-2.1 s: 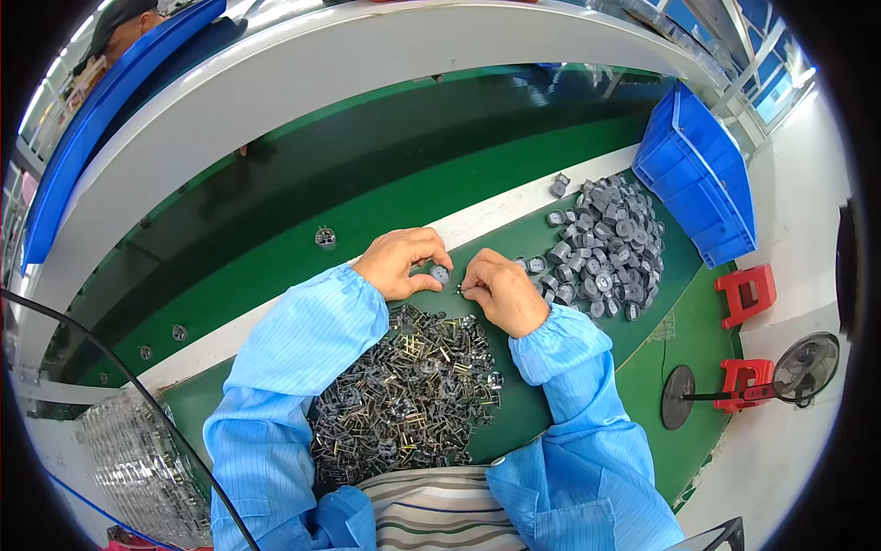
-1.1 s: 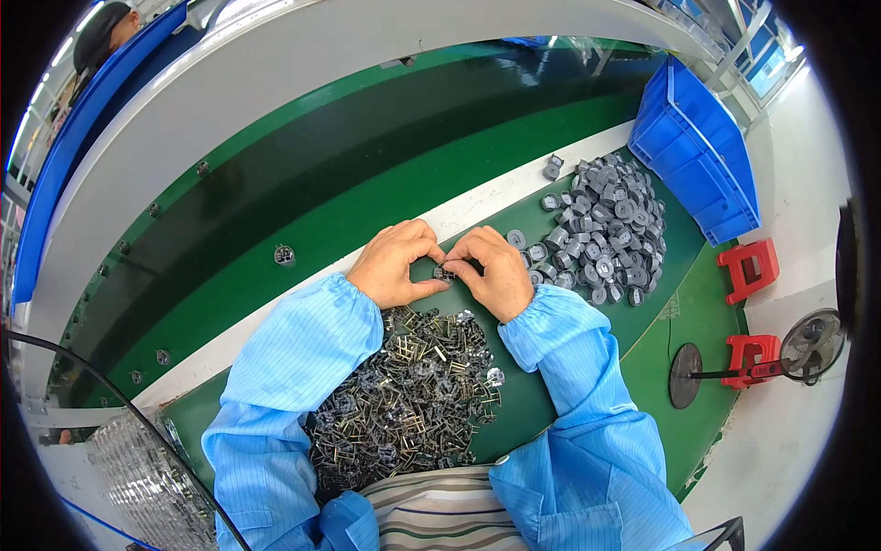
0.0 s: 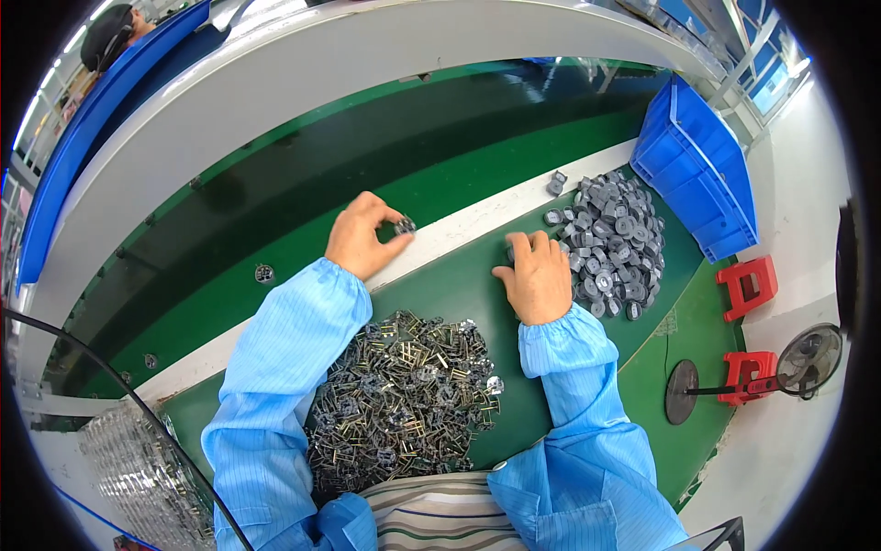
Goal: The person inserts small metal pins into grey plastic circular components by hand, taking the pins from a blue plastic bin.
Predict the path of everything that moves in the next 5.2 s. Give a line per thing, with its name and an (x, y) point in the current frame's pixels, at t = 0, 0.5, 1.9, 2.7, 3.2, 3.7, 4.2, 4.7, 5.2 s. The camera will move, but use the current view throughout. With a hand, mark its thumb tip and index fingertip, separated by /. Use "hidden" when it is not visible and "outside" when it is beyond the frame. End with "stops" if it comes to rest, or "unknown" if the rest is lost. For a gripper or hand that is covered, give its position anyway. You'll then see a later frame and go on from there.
grey round plastic cap: (403, 227) (208, 314) stops
metal pin insert: (405, 225) (206, 315) stops
grey round plastic cap: (509, 270) (482, 275) (461, 280) (447, 270) (449, 278) (454, 283) (451, 285) (449, 286) (464, 277)
metal pin insert: hidden hidden hidden (472, 303) (471, 308) (467, 287) (448, 282) (449, 283) (460, 270)
grey round plastic cap: (511, 252) (462, 272) (439, 269) (426, 270) (428, 277) (431, 280) (429, 282) (428, 281) hidden
left hand: (408, 238)/(396, 224) (453, 304)/(462, 261) (451, 272)/(443, 266) (446, 287)/(445, 262) (451, 298)/(446, 272) (453, 305)/(451, 276) (451, 305)/(447, 279) (454, 302)/(451, 277) (461, 293)/(466, 270)
right hand: (512, 262)/(518, 237) (475, 292)/(475, 249) (464, 291)/(468, 277) (480, 300)/(490, 301) (475, 301)/(475, 294) (473, 279)/(479, 274) (461, 279)/(467, 273) (466, 285)/(466, 261) (456, 295)/(460, 249)

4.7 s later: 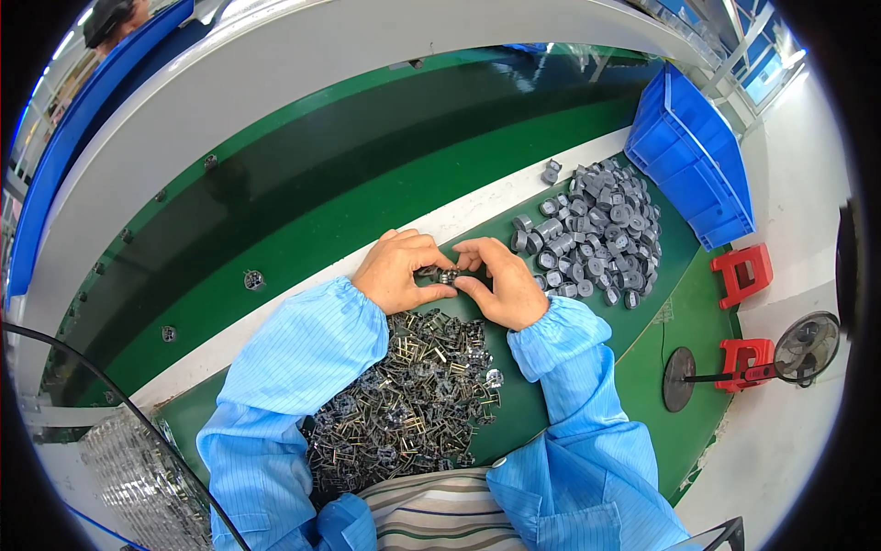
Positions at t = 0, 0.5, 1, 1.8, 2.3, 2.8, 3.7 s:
grey round plastic cap: (446, 278) (461, 271) (459, 261) (365, 226) (350, 234) (262, 282) (262, 282)
metal pin insert: (446, 275) (457, 264) (454, 256) (364, 223) (348, 231) (261, 281) (261, 281)
grey round plastic cap: (424, 274) hidden hidden (409, 282) (409, 282) (424, 275) (441, 281)
left hand: (452, 295)/(448, 269) (459, 286)/(463, 262) (455, 278)/(452, 251) (362, 239)/(360, 216) (348, 248)/(351, 231) (422, 291)/(435, 276) (446, 301)/(434, 271)
right hand: (463, 278)/(463, 253) (454, 288)/(456, 240) (463, 275)/(467, 258) (473, 272)/(471, 263) (468, 274)/(471, 263) (465, 275)/(468, 268) (448, 277)/(458, 271)

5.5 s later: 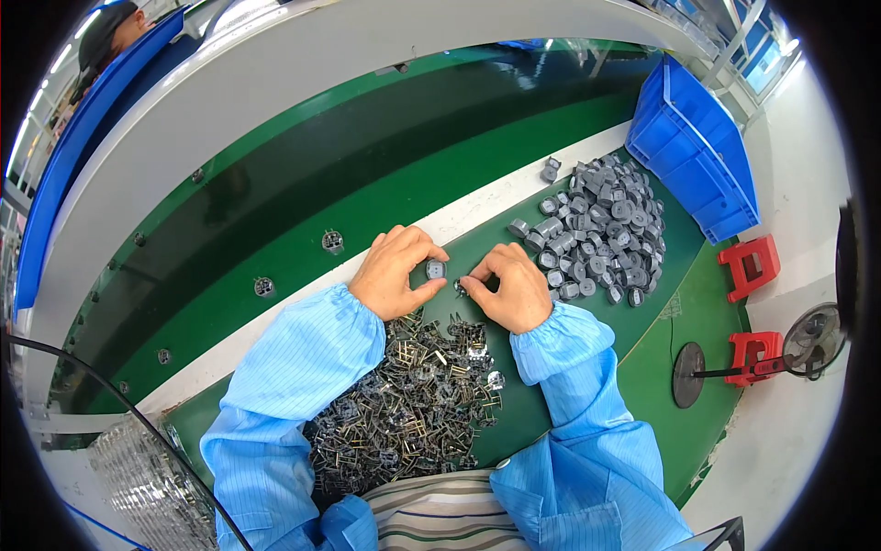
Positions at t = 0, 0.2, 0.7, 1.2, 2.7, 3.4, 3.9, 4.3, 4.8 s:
grey round plastic cap: (435, 269) (437, 272) (440, 281) (437, 282) (332, 243) stops
metal pin insert: (460, 287) (471, 281) (458, 287) (439, 279) (330, 240) stops
metal pin insert: hidden hidden hidden hidden (467, 272) (473, 282) (450, 286) stops
grey round plastic cap: hidden hidden hidden hidden (424, 265) (425, 273) (427, 282) stops
left hand: (437, 285)/(442, 256) (430, 288)/(447, 260) (445, 299)/(437, 269) (445, 298)/(433, 273) (440, 283)/(441, 258) (442, 291)/(443, 266) (446, 300)/(444, 276) stops
right hand: (469, 282)/(481, 282) (483, 278)/(480, 265) (464, 283)/(467, 275) (451, 275)/(459, 269) (465, 288)/(475, 283) (473, 289)/(476, 270) (458, 282)/(463, 275) stops

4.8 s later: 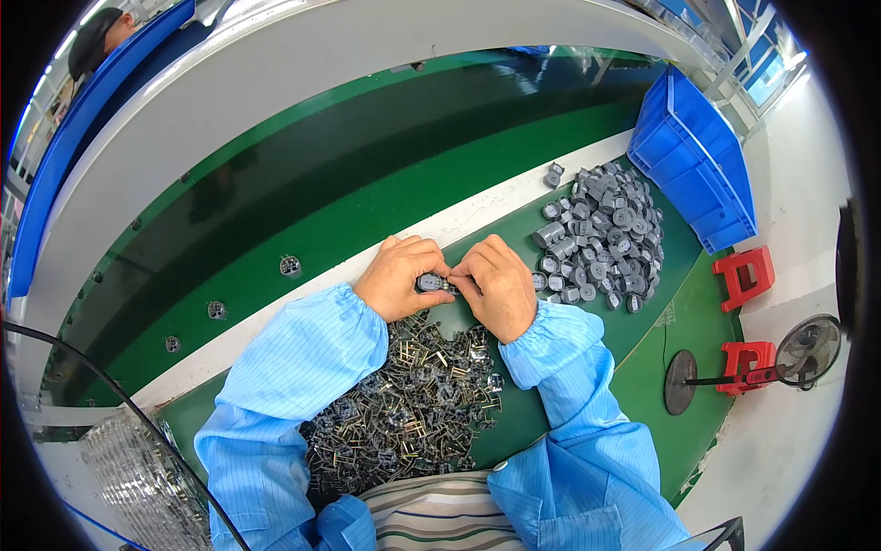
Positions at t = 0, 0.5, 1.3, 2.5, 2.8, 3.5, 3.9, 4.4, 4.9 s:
grey round plastic cap: (449, 285) (429, 251) (238, 294) stops
metal pin insert: (452, 285) (432, 248) (238, 293) stops
grey round plastic cap: (429, 282) (397, 287) (410, 279) (441, 285) (440, 285) (438, 278) (357, 213) (340, 225) (340, 225)
metal pin insert: hidden hidden (416, 310) (443, 284) (441, 284) (438, 276) (357, 210) (339, 223) (339, 223)
grey round plastic cap: hidden hidden (519, 289) hidden hidden hidden hidden (442, 279) (443, 276)
grey round plastic cap: hidden hidden (501, 275) hidden hidden hidden (491, 277) (422, 273) (420, 275)
left hand: (447, 302)/(443, 279) (426, 265)/(424, 243) (406, 305)/(428, 281) (447, 305)/(447, 262) (447, 305)/(448, 258) (445, 295)/(443, 249) (374, 222)/(363, 186) (441, 299)/(448, 269) (439, 294)/(445, 266)
right hand: (458, 278)/(466, 272) (521, 263)/(524, 255) (434, 321)/(433, 312) (455, 282)/(462, 273) (451, 279)/(458, 269) (463, 278)/(467, 260) (499, 288)/(500, 266) (466, 336)/(468, 326) (463, 332)/(463, 327)

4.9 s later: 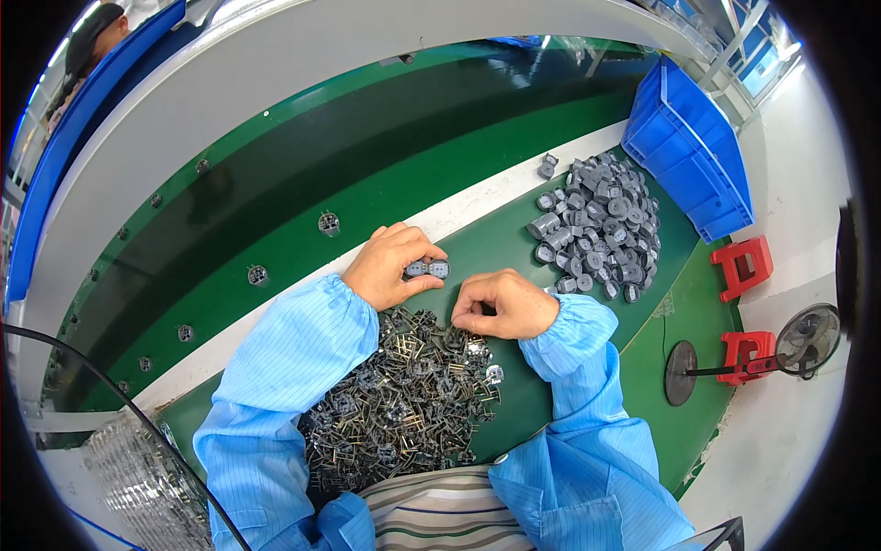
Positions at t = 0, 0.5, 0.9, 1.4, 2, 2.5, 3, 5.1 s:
grey round plastic cap: (438, 269) (436, 269) (437, 276) (436, 277) (360, 216) (243, 291) stops
metal pin insert: (456, 328) (452, 285) (440, 277) (434, 274) (360, 212) (243, 289) stops
grey round plastic cap: (416, 269) (416, 269) (421, 275) (408, 278) (392, 281) (417, 267) (430, 272) (422, 261)
metal pin insert: hidden hidden hidden hidden (418, 304) (433, 305) (459, 265) (422, 258)
left hand: (436, 288)/(440, 260) (440, 287)/(439, 261) (444, 296)/(438, 268) (443, 295)/(438, 272) (370, 232)/(371, 200) (423, 292)/(433, 267) (443, 294)/(440, 266) (433, 285)/(429, 260)
right hand: (460, 325)/(460, 321) (466, 278)/(471, 274) (453, 271)/(460, 263) (450, 270)/(457, 265) (441, 302)/(438, 293) (450, 305)/(443, 288) (468, 268)/(466, 254) (480, 268)/(485, 236)

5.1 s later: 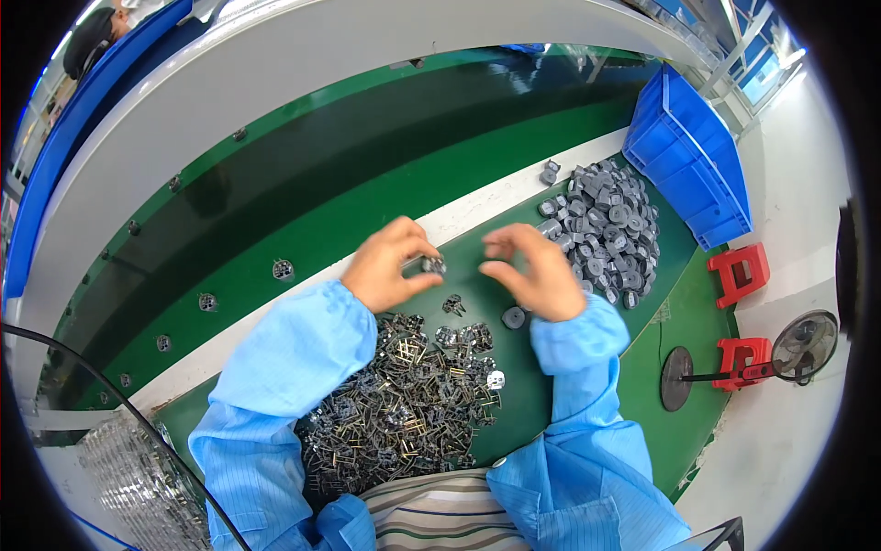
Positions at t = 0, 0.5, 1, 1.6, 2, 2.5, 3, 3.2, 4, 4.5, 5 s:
grey round plastic cap: (432, 266) (304, 249) stops
metal pin insert: (434, 263) (303, 247) stops
grey round plastic cap: hidden (505, 272) (460, 263) (452, 268) (453, 281) (449, 286) (447, 285) (450, 287) (390, 254) (348, 230) (348, 230)
metal pin insert: (453, 304) (453, 304) (453, 304) (474, 280) (475, 282) (455, 286) (450, 284) (451, 285) (388, 249) (348, 226) (348, 226)
grey round plastic cap: hidden (482, 271) (435, 265) (427, 269) (427, 280) (429, 284) (420, 285) (417, 286) (403, 288) (403, 284) (422, 270)
grey round plastic cap: hidden hidden hidden hidden hidden hidden hidden hidden (479, 277) (449, 276) hidden
grey round plastic cap: hidden hidden hidden hidden hidden hidden hidden hidden (492, 274) (467, 291) hidden
left hand: (439, 289)/(435, 264) (422, 256)/(425, 227) (438, 281)/(445, 261) (440, 281)/(449, 252) (444, 296)/(446, 272) (449, 303)/(445, 278) (448, 303)/(444, 280) (448, 303)/(447, 281) (392, 267)/(405, 235) (407, 312)/(418, 284) (428, 294)/(434, 266)
right hand: (486, 273)/(492, 242) (490, 288)/(488, 263) (477, 266)/(478, 260) (478, 270)/(477, 268) (472, 278)/(477, 273) (460, 280)/(470, 275) (458, 283)/(464, 278) (459, 288)/(464, 277) (491, 290)/(485, 259) (467, 284)/(474, 273) (457, 303)/(453, 293)

